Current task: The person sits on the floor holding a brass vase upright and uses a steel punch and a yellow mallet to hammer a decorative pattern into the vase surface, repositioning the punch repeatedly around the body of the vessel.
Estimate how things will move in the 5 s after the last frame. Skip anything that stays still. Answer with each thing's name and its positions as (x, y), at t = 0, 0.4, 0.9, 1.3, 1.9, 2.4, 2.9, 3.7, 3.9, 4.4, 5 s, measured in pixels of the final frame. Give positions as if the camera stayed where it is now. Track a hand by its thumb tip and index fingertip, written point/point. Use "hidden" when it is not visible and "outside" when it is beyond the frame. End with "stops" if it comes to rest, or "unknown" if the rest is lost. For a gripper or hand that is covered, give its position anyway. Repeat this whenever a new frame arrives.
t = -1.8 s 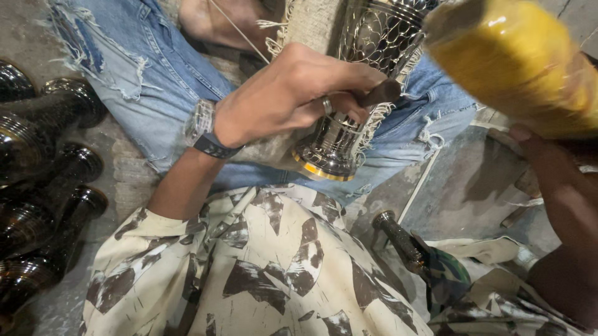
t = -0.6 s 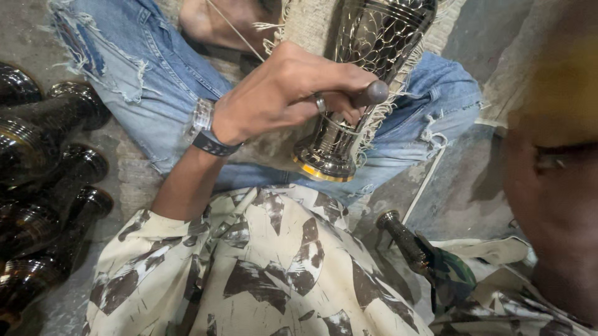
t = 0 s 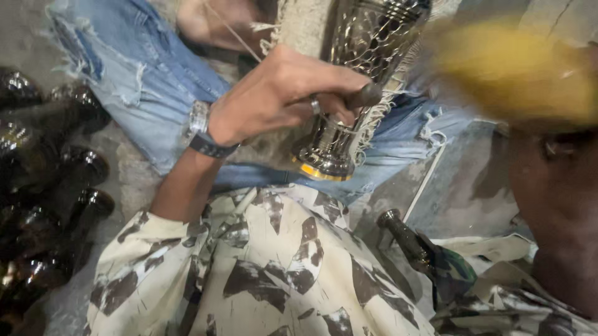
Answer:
steel punch: (363, 97) (350, 96) (353, 99) (344, 96) (360, 99) (357, 96) (331, 94) (350, 96) (346, 99) (347, 95) hidden
yellow taped mallet: (519, 77) (457, 96) (474, 94) (444, 90) (568, 104) (564, 112) (436, 96) (563, 100) (469, 100) (563, 115) (431, 96)
left hand: (319, 107)/(360, 82) (326, 107)/(360, 81) (309, 104)/(351, 92) (312, 101)/(356, 81) (320, 102)/(352, 88) (322, 101)/(347, 90) (325, 99)/(343, 84) (311, 113)/(356, 84) (321, 105)/(338, 93) (311, 114)/(350, 84) (318, 103)/(340, 83)
right hand: (516, 115)/(540, 86) (518, 118)/(541, 87) (508, 124)/(528, 100) (507, 120)/(517, 97) (511, 120)/(525, 88) (517, 120)/(534, 104) (505, 115)/(519, 84) (509, 121)/(517, 112) (506, 131)/(518, 121) (503, 141)/(519, 119) (501, 115)/(522, 75)

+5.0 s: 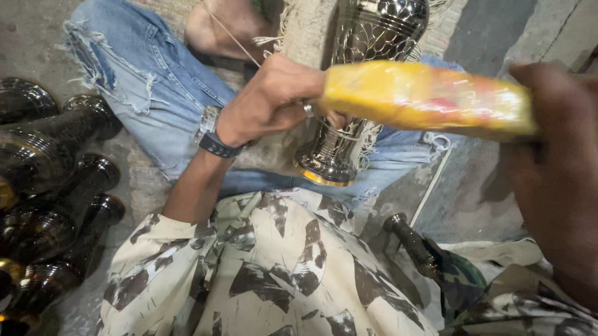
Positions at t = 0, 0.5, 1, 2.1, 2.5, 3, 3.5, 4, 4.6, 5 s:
steel punch: hidden hidden (335, 104) (309, 84) (354, 67) (377, 80) hidden hidden hidden hidden
yellow taped mallet: (435, 100) (435, 105) (454, 102) (468, 199) (458, 170) (520, 61) (387, 40) (380, 40) (379, 49) (383, 46)
left hand: (322, 108)/(343, 88) (309, 109)/(346, 100) (309, 107)/(336, 98) (340, 108)/(334, 85) (358, 104)/(361, 59) (319, 105)/(372, 60) (328, 104)/(372, 73) (325, 108)/(373, 65) (319, 107)/(357, 82) (323, 108)/(366, 75)
right hand: (505, 118)/(526, 78) (508, 128)/(519, 79) (501, 141)/(515, 84) (412, 158)/(437, 159) (397, 142)/(407, 146) (456, 89)/(481, 70) (469, 67)/(475, 33) (472, 73)/(474, 45) (475, 83)/(485, 55) (473, 82)/(485, 66)

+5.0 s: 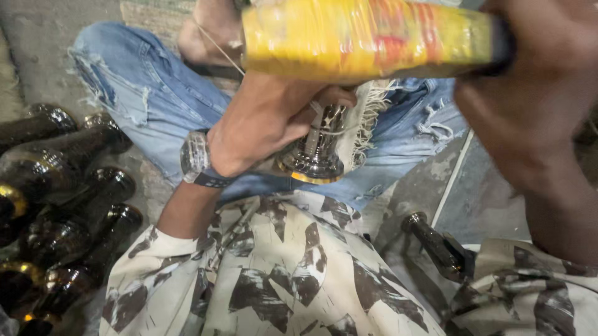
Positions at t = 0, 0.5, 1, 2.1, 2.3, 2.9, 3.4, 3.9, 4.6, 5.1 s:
steel punch: hidden (370, 75) (371, 77) (351, 89) (349, 89) (363, 81) (364, 78) (365, 76) (355, 81) (350, 81)
yellow taped mallet: (376, 39) (533, 32) (554, 32) (419, 43) (401, 43) (535, 37) (563, 44) (570, 46) (566, 61) (551, 45)
left hand: (314, 108)/(351, 70) (318, 96)/(360, 67) (321, 90)/(368, 59) (318, 95)/(359, 70) (304, 99)/(357, 62) (307, 98)/(355, 73) (309, 106)/(356, 69) (309, 90)/(361, 69) (298, 96)/(346, 68) (301, 92)/(344, 65)
right hand: (478, 67)/(487, 48) (466, 55)/(476, 38) (474, 47)/(481, 39) (490, 64)/(494, 60) (494, 65)/(496, 63) (467, 67)/(491, 38) (494, 71)/(508, 67) (497, 78)/(516, 70) (492, 82)/(513, 72) (493, 81)/(513, 71)

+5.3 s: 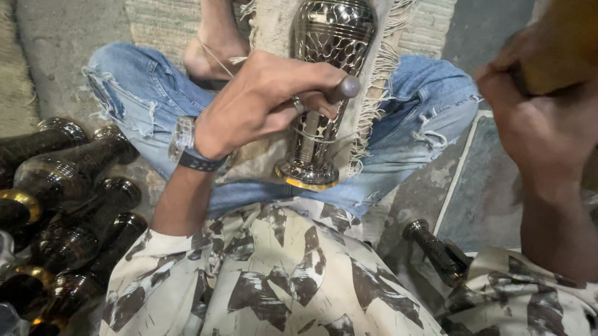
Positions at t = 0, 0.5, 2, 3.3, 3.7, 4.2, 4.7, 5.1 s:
steel punch: (344, 90) (339, 90) (139, 15) (222, 54) (293, 63) (354, 72) (364, 77) (363, 79)
yellow taped mallet: (561, 51) (448, 63) (565, 109) (525, 110) (531, 110) (513, 172) (498, 58) (444, 47)
left hand: (299, 103)/(336, 76) (298, 102)/(339, 80) (198, 25)/outside (259, 64)/(240, 51) (320, 88)/(308, 43) (348, 100)/(357, 61) (316, 89)/(357, 66) (311, 91)/(357, 65)
right hand: (483, 79)/(502, 70) (488, 90)/(498, 79) (484, 111)/(526, 101) (441, 121)/(457, 125) (445, 121)/(459, 126) (438, 142)/(458, 142) (461, 95)/(498, 84) (472, 86)/(500, 66)

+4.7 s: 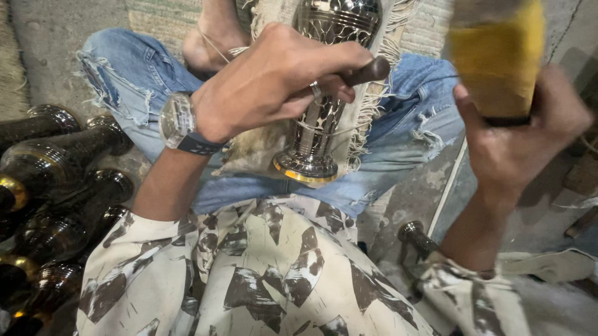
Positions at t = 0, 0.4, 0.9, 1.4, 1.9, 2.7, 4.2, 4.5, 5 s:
steel punch: (364, 74) (363, 75) (366, 77) (366, 78) (364, 78) (344, 94) (349, 70) (350, 68) (344, 74)
yellow taped mallet: (497, 61) (444, 47) (536, 47) (538, 52) (436, 50) (534, 88) (437, 60) (426, 59) (389, 50)
left hand: (316, 84)/(358, 62) (310, 86)/(358, 60) (311, 95)/(364, 64) (306, 90)/(360, 66) (303, 88)/(358, 61) (304, 119)/(359, 77) (340, 89)/(343, 69) (328, 86)/(345, 67) (330, 86)/(353, 63)
right hand: (459, 97)/(496, 86) (470, 87)/(498, 68) (464, 83)/(484, 67) (469, 79)/(487, 69) (463, 87)/(471, 73) (452, 138)/(508, 111) (461, 107)/(502, 60) (452, 101)/(482, 55) (434, 124)/(451, 71)

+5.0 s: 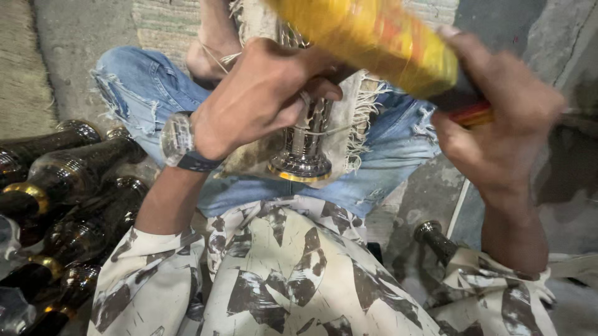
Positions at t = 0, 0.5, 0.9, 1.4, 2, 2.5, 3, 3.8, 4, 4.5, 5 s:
steel punch: (340, 73) (343, 72) (353, 68) (349, 75) (358, 71) (347, 48) (365, 70) stops
yellow taped mallet: (388, 45) (392, 44) (538, 59) (407, 47) (530, 57) (555, 55) (534, 58) (437, 45) (420, 47) (457, 44) (434, 45)
left hand: (328, 86)/(348, 61) (324, 86)/(351, 59) (308, 86)/(345, 59) (315, 83)/(346, 64) (313, 85)/(351, 61) (342, 74)/(360, 40) (319, 80)/(365, 52) (315, 92)/(369, 55) (314, 95)/(371, 47) (316, 92)/(369, 56) (314, 88)/(359, 52)
right hand: (441, 117)/(454, 62) (448, 113)/(458, 54) (465, 98)/(506, 45) (462, 117)/(483, 46) (474, 105)/(516, 54) (485, 115)/(537, 68) (482, 116)/(543, 82) (463, 94)/(502, 61) (457, 106)/(485, 74) (463, 92)/(500, 62) (474, 97)/(505, 60)

